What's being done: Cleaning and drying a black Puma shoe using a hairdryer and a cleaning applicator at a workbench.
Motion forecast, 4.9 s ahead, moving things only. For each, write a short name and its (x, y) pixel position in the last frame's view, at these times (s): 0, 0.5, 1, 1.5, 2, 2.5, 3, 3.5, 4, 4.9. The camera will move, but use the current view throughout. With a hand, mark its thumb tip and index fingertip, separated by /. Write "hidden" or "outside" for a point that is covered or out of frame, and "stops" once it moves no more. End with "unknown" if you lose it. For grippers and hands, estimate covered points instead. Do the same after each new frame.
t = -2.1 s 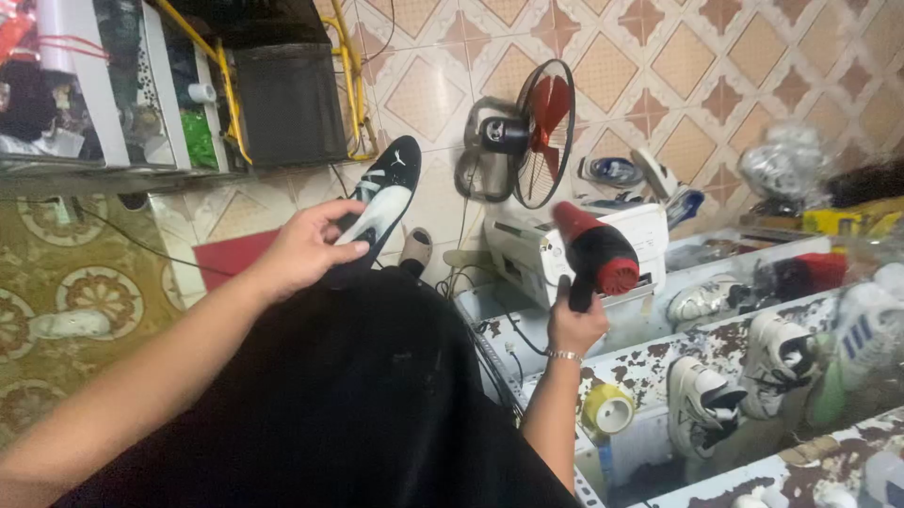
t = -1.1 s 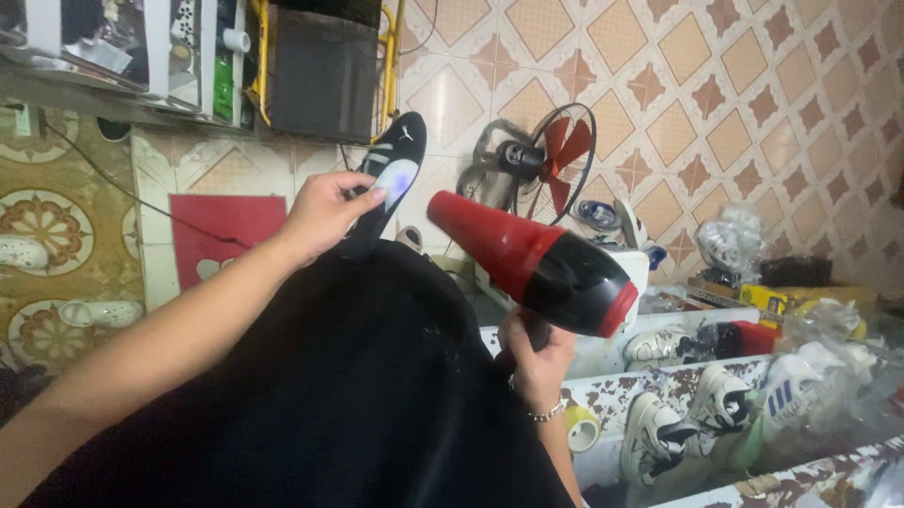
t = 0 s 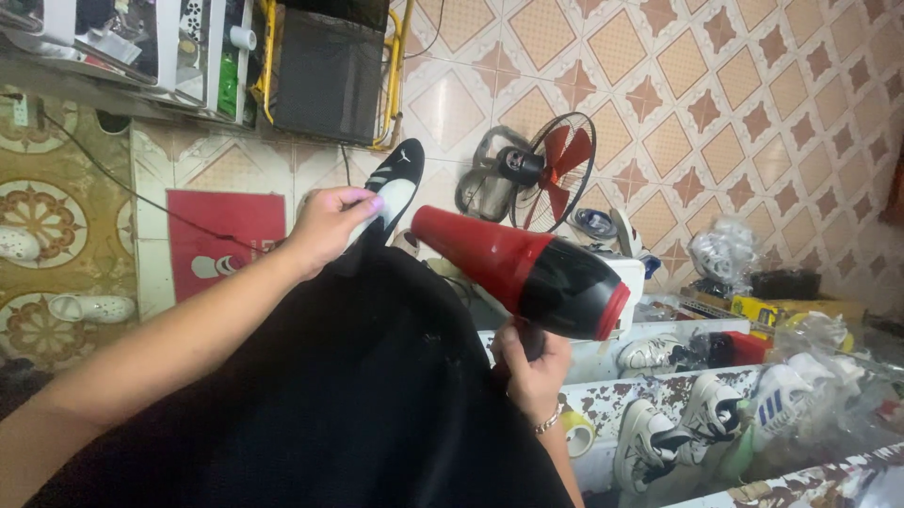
black Puma shoe with white stripe: (388, 193) (385, 194) (378, 194) (384, 206) (373, 205) (380, 188) stops
red and black hairdryer: (528, 272) (525, 267) (520, 261) (514, 257) (516, 256) (523, 270) (538, 272) (540, 272) (524, 277) (534, 277)
left hand: (379, 203)/(384, 203) (376, 207)/(382, 206) (367, 213)/(375, 207) (371, 249)/(350, 207) (358, 255)/(351, 234) (360, 244)/(353, 220) (359, 244)/(350, 219) (355, 247)/(349, 221) (353, 242)/(353, 224) (352, 238)/(353, 223)
right hand: (508, 329)/(509, 330) (506, 323)/(504, 332) (501, 318)/(502, 317) (501, 316)/(502, 321) (502, 316)/(501, 324) (508, 327)/(510, 320) (511, 327)/(512, 323) (515, 327)/(517, 316) (507, 331)/(505, 320) (510, 331)/(513, 310)

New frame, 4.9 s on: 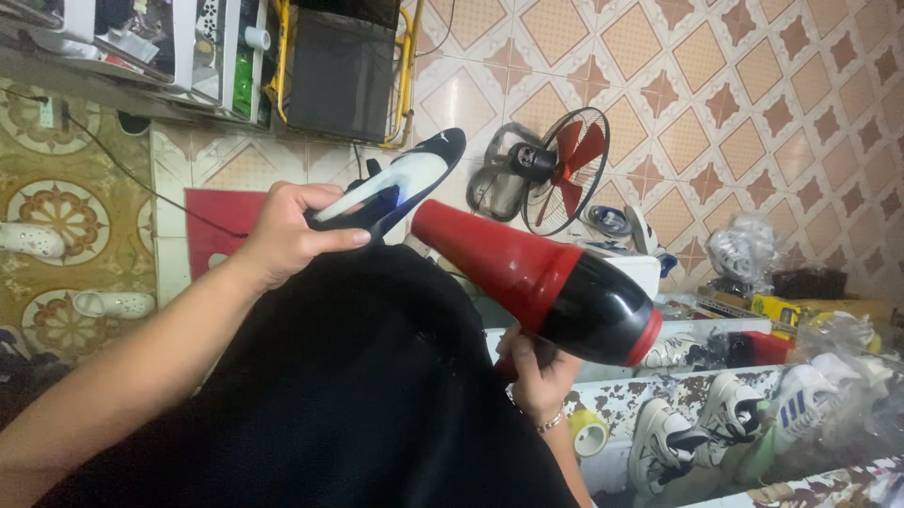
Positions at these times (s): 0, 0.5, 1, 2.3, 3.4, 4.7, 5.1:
black Puma shoe with white stripe: (395, 185) (398, 186) (401, 184) (406, 178) (408, 176) stops
red and black hairdryer: (547, 284) (553, 281) (552, 280) (563, 285) (586, 284) stops
left hand: (363, 238)/(365, 223) (370, 243)/(365, 220) (376, 247)/(375, 205) (376, 249)/(376, 212) (376, 251)/(383, 218) stops
right hand: (520, 338)/(524, 317) (521, 330)/(523, 326) (522, 335)/(523, 320) (527, 336)/(529, 315) (548, 337)/(553, 319) (545, 337)/(549, 310) (542, 338)/(547, 314)

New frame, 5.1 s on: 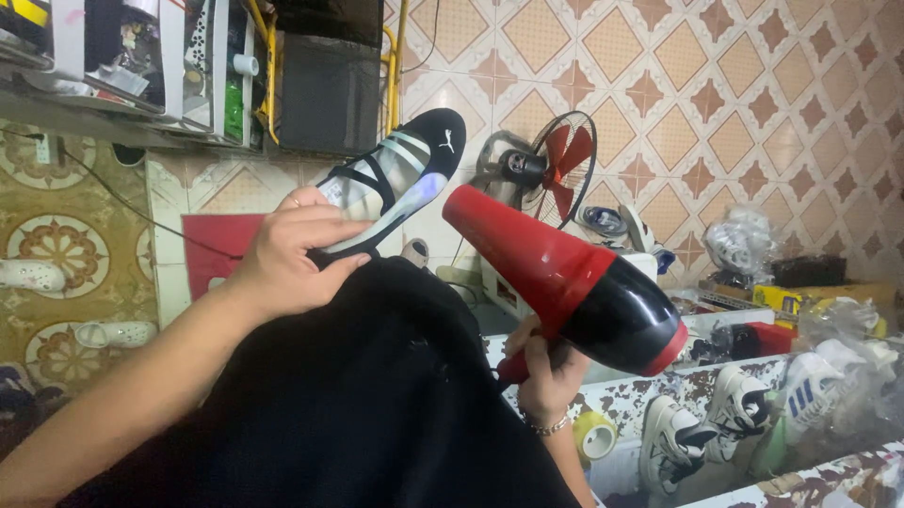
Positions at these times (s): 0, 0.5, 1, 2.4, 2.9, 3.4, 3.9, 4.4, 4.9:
black Puma shoe with white stripe: (393, 181) (393, 181) (394, 181) (381, 174) stops
red and black hairdryer: (573, 284) (570, 282) (567, 285) (574, 294) (578, 297) (571, 300) (571, 305) (571, 300) (566, 297)
left hand: (363, 259)/(369, 228) (363, 260)/(371, 228) (364, 259)/(372, 225) (361, 248)/(358, 213) stops
right hand: (535, 338)/(538, 315) (535, 339)/(535, 320) (533, 339)/(530, 323) (538, 346)/(543, 327) (539, 350)/(540, 330) (537, 353)/(532, 334) (535, 355)/(540, 336) (530, 353)/(532, 332) (532, 350)/(528, 334)

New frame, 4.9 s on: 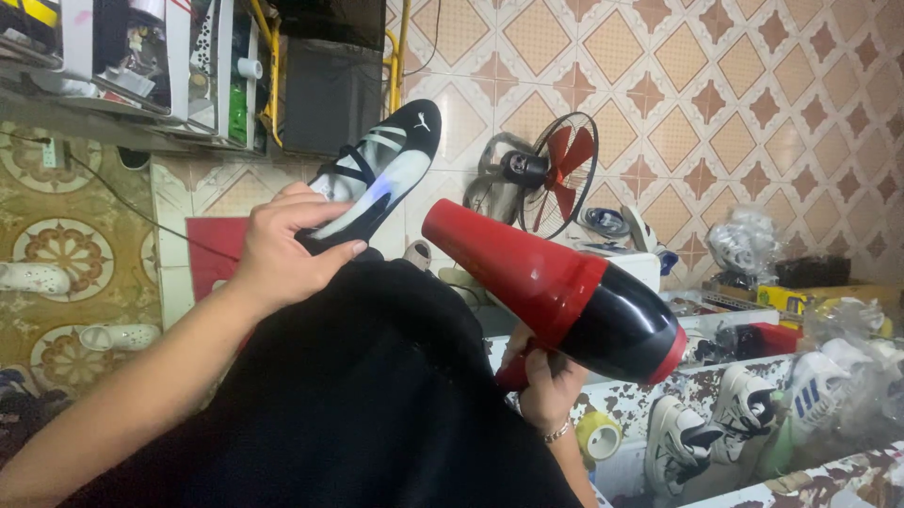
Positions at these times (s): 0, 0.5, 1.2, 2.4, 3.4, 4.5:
black Puma shoe with white stripe: (376, 175) (378, 173) (383, 175) (381, 178) (379, 179) (446, 227)
red and black hairdryer: (566, 295) (573, 294) (582, 298) (578, 299) (569, 300) (538, 142)
left hand: (357, 244)/(354, 209) (359, 244)/(354, 208) (362, 249)/(359, 215) (361, 251)/(360, 216) (358, 247)/(352, 210) (414, 263)/(384, 264)
right hand: (533, 348)/(529, 332) (536, 351)/(546, 322) (542, 349)/(545, 325) (538, 354)/(540, 333) (529, 354)/(542, 326) (482, 216)/(491, 194)

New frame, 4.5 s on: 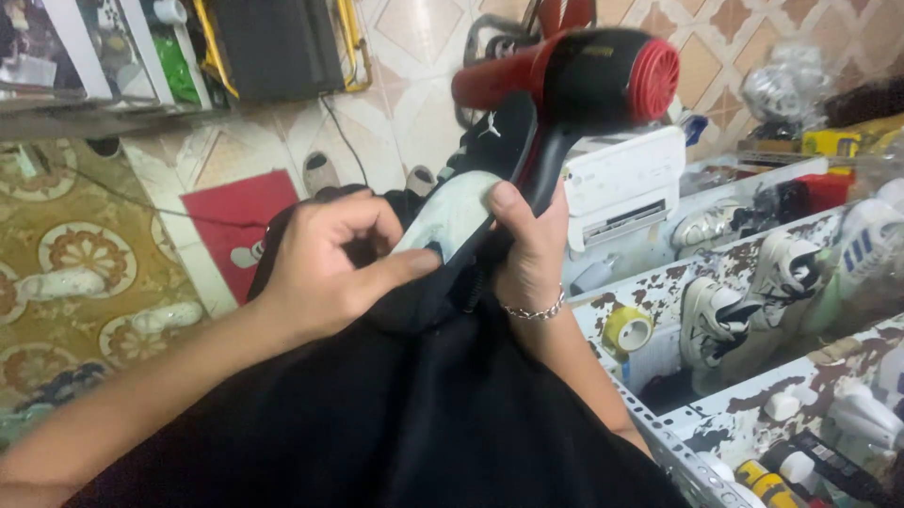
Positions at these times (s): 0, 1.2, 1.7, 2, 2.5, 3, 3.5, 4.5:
black Puma shoe with white stripe: (460, 209) (468, 218) (466, 213) (462, 214) (465, 213) (372, 145) (361, 152) (382, 151)
red and black hairdryer: (568, 82) (580, 84) (578, 80) (570, 80) (571, 78) (632, 182) (586, 263) (607, 273)
left hand: (427, 261)/(394, 264) (441, 247)/(425, 246) (436, 238)/(426, 243) (436, 238)/(429, 243) (446, 323)/(453, 236) (397, 225)/(388, 176) (387, 218)/(379, 172) (396, 251)/(379, 177)
right hand: (503, 190)/(514, 157) (508, 205)/(521, 152) (506, 201)/(519, 150) (505, 199)/(517, 146) (511, 201)/(519, 155) (586, 262)/(574, 247) (554, 341)/(546, 323) (576, 355)/(560, 298)

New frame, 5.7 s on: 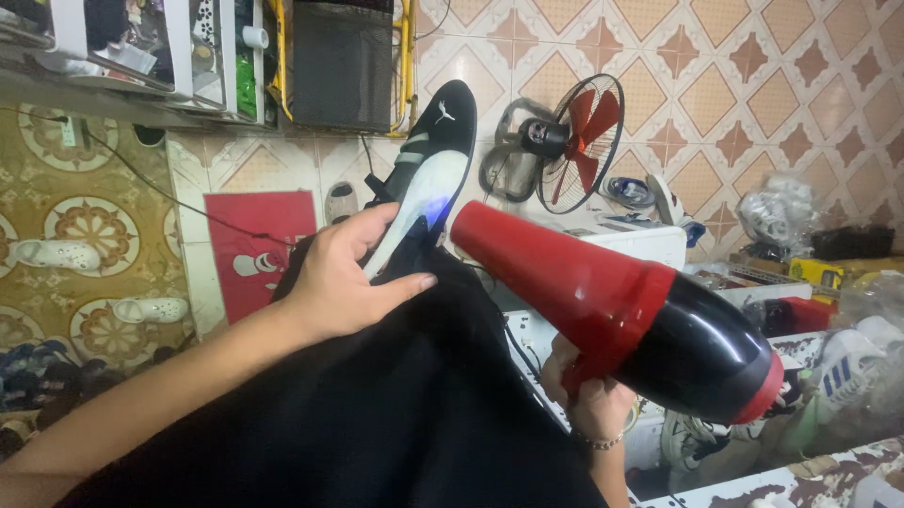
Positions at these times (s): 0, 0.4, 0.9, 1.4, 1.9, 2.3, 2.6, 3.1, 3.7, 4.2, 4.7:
black Puma shoe with white stripe: (427, 178) (430, 179) (427, 179) (424, 181) (425, 172) (429, 173) (425, 174) (422, 173) (418, 197) (407, 220) (405, 217)
red and black hairdryer: (631, 316) (640, 323) (643, 320) (632, 322) (618, 319) (637, 317) (632, 323) (623, 312) (611, 307) (589, 307) (575, 307)
left hand: (426, 281)/(416, 211) (427, 282)/(415, 223) (427, 281)/(413, 218) (426, 278)/(411, 217) (423, 277)/(411, 220) (424, 277)/(409, 221) (416, 274)/(412, 233) (407, 257)/(413, 228) (401, 268)/(403, 204) (365, 199)/(384, 206) (345, 187)/(353, 200)
right hand: (601, 388)/(576, 323) (604, 391)/(576, 320) (599, 388)/(574, 338) (601, 391)/(570, 346) (595, 392)/(568, 335) (602, 391)/(573, 349) (597, 376)/(571, 353) (584, 369)/(572, 351) (584, 380)/(561, 354) (561, 370)/(555, 339) (564, 374)/(554, 335)

